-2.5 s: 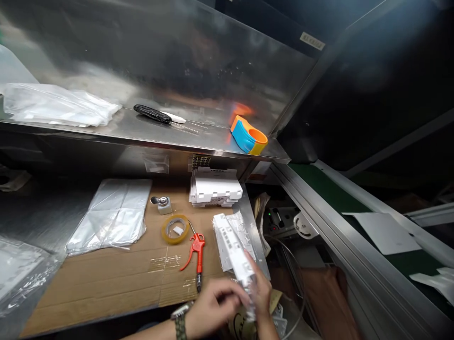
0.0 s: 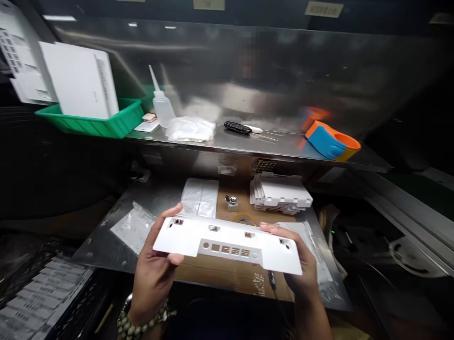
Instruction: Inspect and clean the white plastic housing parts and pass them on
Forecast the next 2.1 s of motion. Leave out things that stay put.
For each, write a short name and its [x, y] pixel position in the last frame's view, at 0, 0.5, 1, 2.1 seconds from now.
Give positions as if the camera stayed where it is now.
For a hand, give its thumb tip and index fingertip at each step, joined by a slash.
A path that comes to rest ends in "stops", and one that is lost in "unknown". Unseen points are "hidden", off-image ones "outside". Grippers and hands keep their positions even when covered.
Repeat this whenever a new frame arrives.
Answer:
white plastic housing with port cutouts: [227, 244] [227, 243] [209, 251] [164, 242]
left hand: [180, 249]/[178, 210] [176, 259]/[168, 215] [173, 234]/[185, 226] [132, 251]/[133, 235]
right hand: [272, 249]/[272, 234] [271, 245]/[267, 230] [251, 243]/[243, 234] [231, 201]/[233, 197]

